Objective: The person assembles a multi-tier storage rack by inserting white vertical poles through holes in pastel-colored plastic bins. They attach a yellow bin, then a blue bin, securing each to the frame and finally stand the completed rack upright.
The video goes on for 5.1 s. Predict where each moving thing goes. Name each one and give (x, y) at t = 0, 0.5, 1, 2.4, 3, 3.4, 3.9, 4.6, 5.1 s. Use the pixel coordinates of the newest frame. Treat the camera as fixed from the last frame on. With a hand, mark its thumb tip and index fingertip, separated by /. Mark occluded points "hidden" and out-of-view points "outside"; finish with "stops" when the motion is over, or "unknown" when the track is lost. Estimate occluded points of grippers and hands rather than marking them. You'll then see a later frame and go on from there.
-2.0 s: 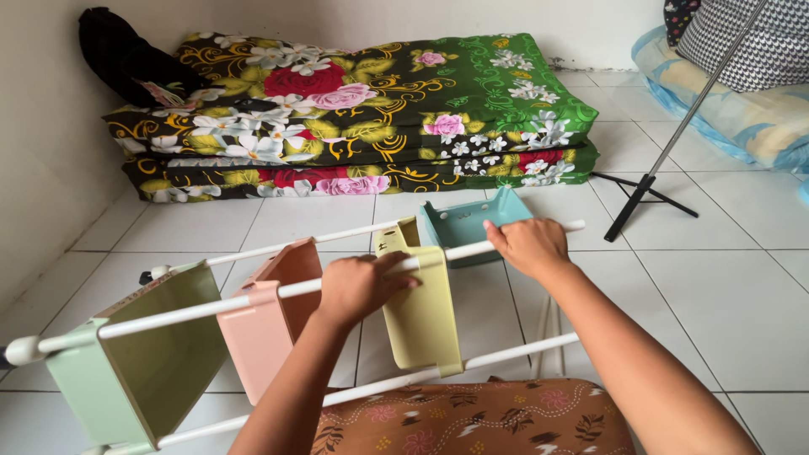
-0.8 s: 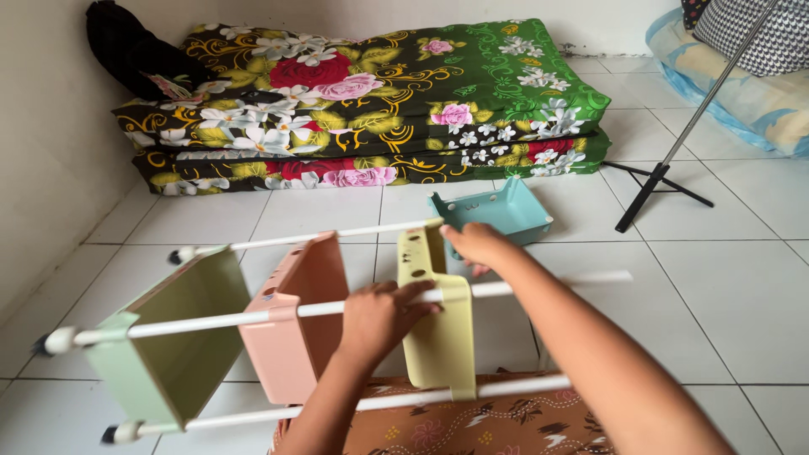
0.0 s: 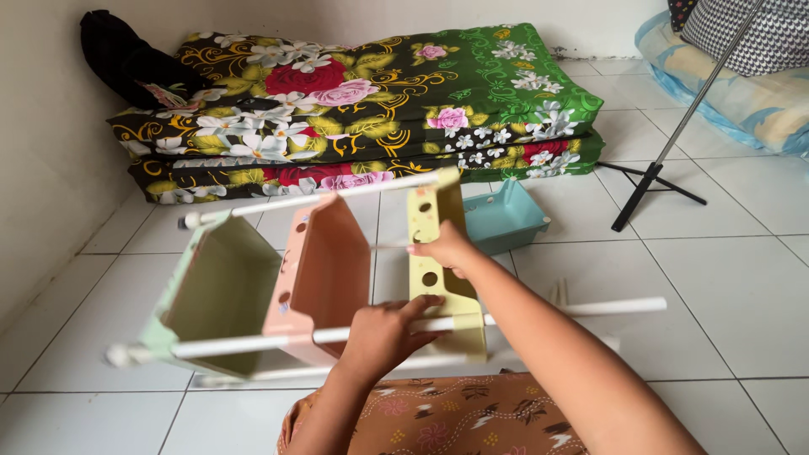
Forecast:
pastel three-bin rack with white poles: (322, 278) (321, 262) (314, 279) (343, 275) (338, 278) (331, 287) (329, 288) (334, 282) (338, 265)
short white pole: (555, 294) (555, 294) (555, 294) (578, 300) (598, 222) (583, 220) (575, 242) (603, 200) (614, 157)
short white pole: (564, 294) (564, 294) (564, 294) (564, 294) (564, 294) (564, 294) (564, 294) (564, 294) (597, 256)
left hand: (438, 334)/(438, 303) (428, 350)/(440, 314) (414, 308)/(428, 287) (478, 279)/(475, 268) (475, 291)/(467, 254) (475, 289)/(468, 259) (475, 291)/(470, 261) (474, 287)/(474, 266) (471, 284)/(472, 259)
right hand: (410, 249)/(422, 238) (412, 253)/(428, 237) (436, 288)/(438, 267) (534, 370)/(557, 356) (521, 288)/(530, 281) (493, 273)/(499, 267) (488, 276)/(494, 272) (492, 301)/(496, 291) (542, 336)/(548, 325)

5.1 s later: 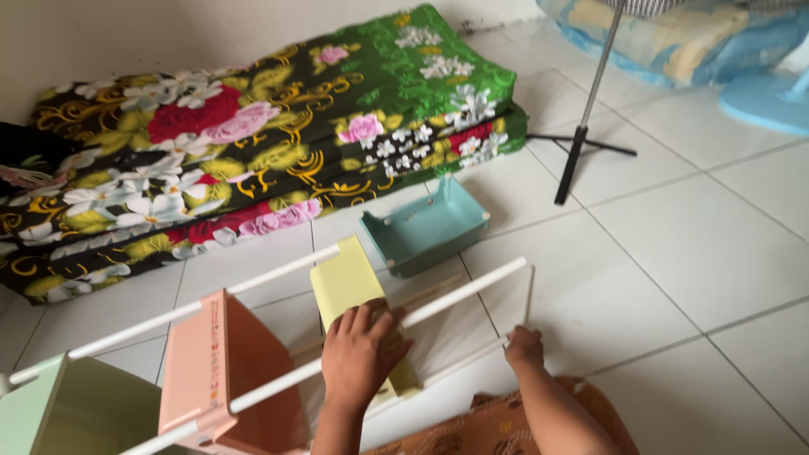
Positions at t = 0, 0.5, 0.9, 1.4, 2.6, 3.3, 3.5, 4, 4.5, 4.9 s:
pastel three-bin rack with white poles: (227, 377) (241, 384) (283, 388) (293, 366) stops
short white pole: (464, 292) (505, 316) (579, 341) (563, 351) stops
short white pole: (528, 303) (616, 187) (501, 204) (504, 216) (508, 236) stops
left hand: (406, 342)/(399, 312) (429, 357)/(433, 334) (494, 389)/(494, 357) (436, 265)/(429, 261) stops
right hand: (509, 346)/(512, 331) (559, 218)/(572, 216) (456, 240)/(472, 232) (448, 251)/(465, 246) (446, 254)/(445, 255) (444, 252)/(461, 251) (448, 248)/(460, 250) (468, 241)/(463, 248) stops

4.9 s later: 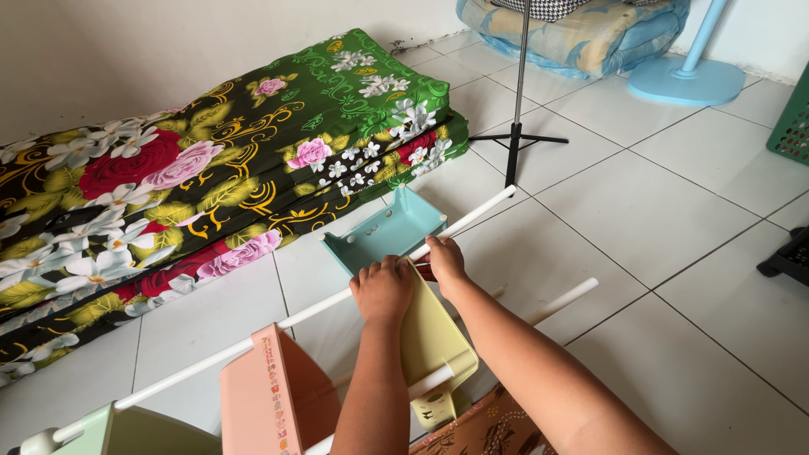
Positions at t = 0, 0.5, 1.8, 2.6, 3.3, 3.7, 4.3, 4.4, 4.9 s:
short white pole: (463, 222) (461, 222) (405, 244) (433, 244) (471, 261) (472, 260) stops
left hand: (403, 265)/(395, 263) (403, 265)/(395, 263) (405, 250)/(378, 221) (379, 244)/(373, 240) (390, 266)/(388, 267) stops
right hand: (430, 237)/(426, 244) (428, 237)/(423, 245) (441, 238)/(439, 229) (393, 252)/(384, 236) (405, 254)/(401, 252) (405, 254)/(404, 256) (405, 256)/(406, 260) (407, 256)/(405, 260) (412, 261)/(406, 260)

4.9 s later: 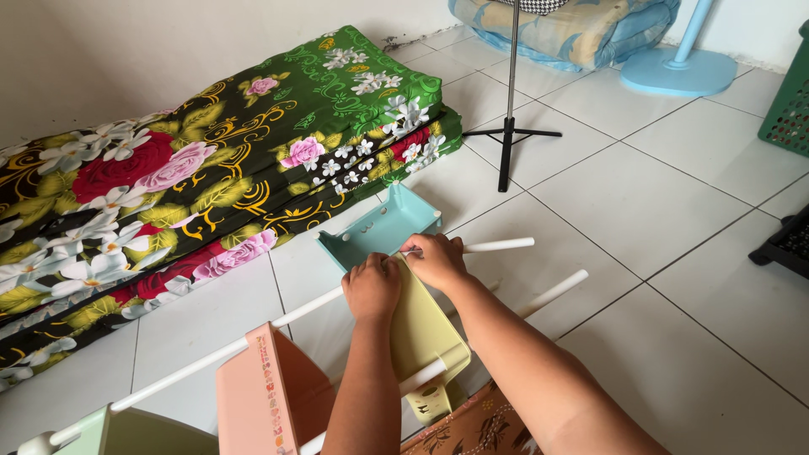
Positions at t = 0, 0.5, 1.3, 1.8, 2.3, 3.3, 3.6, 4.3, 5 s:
pastel three-bin rack with white poles: (271, 393) (270, 392) (272, 391) (270, 389) (270, 384) (267, 402) (262, 413) (263, 419) (259, 420)
short white pole: (521, 313) (520, 314) (518, 317) (519, 322) (517, 321) (505, 304) (508, 294) (496, 296) (489, 298)
short white pole: (468, 248) (466, 251) (458, 234) (454, 233) (454, 229) (434, 229) (432, 227) (426, 231) (423, 231)
left hand: (390, 261)/(387, 264) (389, 261)/(387, 264) (389, 262)/(384, 264) (389, 264)/(382, 267) (390, 264)/(386, 266) (391, 308)/(374, 289) (394, 324)/(375, 303) (384, 327)/(370, 305) (376, 328)/(364, 307)
right hand: (411, 256)/(405, 254) (413, 260)/(403, 256) (411, 259)/(403, 252) (405, 265)/(399, 250) (417, 257)/(412, 249) (438, 312)/(451, 305) (453, 310)/(472, 317) (409, 334)/(442, 313) (407, 330)/(444, 326)

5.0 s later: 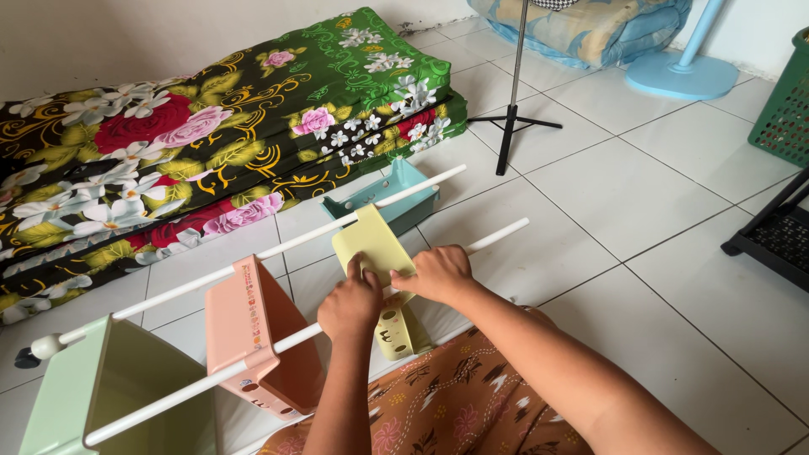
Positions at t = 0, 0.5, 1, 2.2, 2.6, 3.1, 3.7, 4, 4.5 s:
right hand: (393, 277)/(426, 277) (392, 277)/(425, 276) (390, 279)/(423, 276) (389, 279)/(420, 276) (388, 279)/(419, 275) (389, 278)/(420, 273) (425, 293)/(427, 272) (431, 271)/(427, 270) (429, 274)/(426, 277)

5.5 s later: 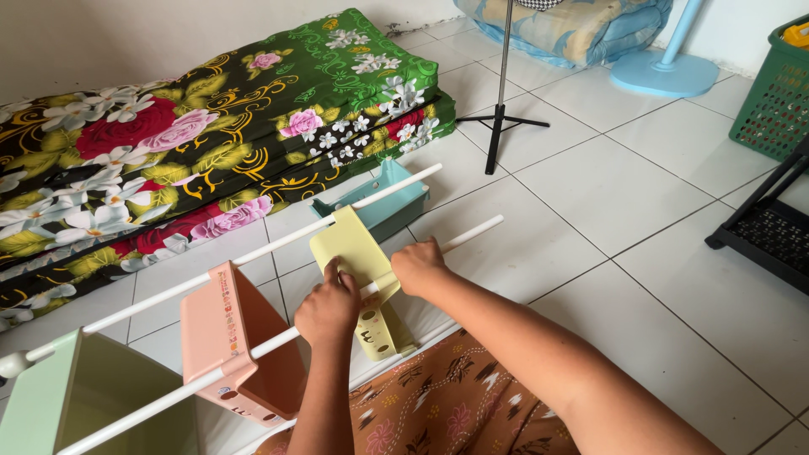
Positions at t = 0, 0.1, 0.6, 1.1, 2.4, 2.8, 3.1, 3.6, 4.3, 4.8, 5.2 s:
pastel three-bin rack with white poles: (239, 346) (239, 346) (238, 346) (237, 346) (237, 347) (236, 347) (236, 347) (236, 348) (234, 347) (230, 335) (224, 330)
left hand: (342, 274)/(334, 260) (342, 274)/(334, 261) (340, 274)/(333, 261) (341, 274)/(334, 261) (340, 274)/(332, 262) (339, 274)/(332, 262) (338, 274)/(332, 263) (338, 274)/(332, 264) (339, 273)/(328, 261) (332, 279)/(325, 255) (326, 279)/(319, 252)

